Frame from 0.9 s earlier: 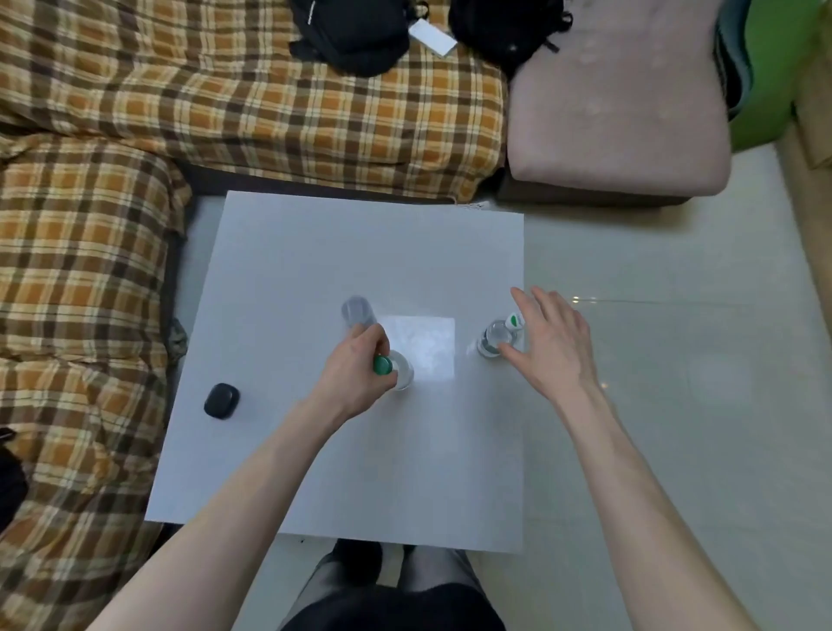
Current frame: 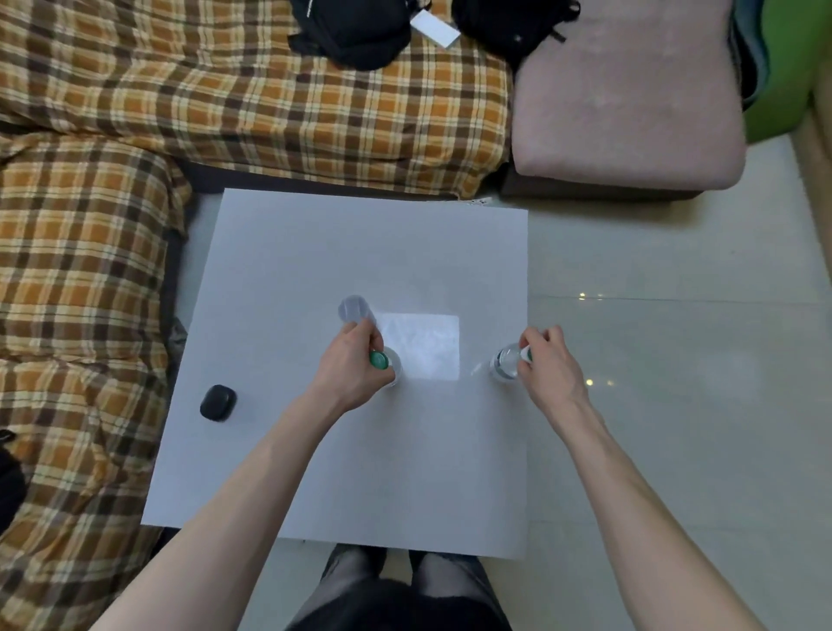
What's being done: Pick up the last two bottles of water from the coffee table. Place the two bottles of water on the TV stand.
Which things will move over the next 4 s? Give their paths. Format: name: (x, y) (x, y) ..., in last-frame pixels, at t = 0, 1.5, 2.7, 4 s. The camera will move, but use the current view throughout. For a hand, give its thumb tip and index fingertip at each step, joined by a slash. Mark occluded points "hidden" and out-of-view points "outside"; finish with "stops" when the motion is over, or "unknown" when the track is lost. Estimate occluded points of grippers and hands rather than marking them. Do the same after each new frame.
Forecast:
clear water bottle with green cap: (385, 363) outside outside outside
clear water bottle with white and green cap: (511, 360) outside outside outside
left hand: (382, 366)/(374, 353) outside outside outside
right hand: (531, 364)/(527, 353) outside outside outside

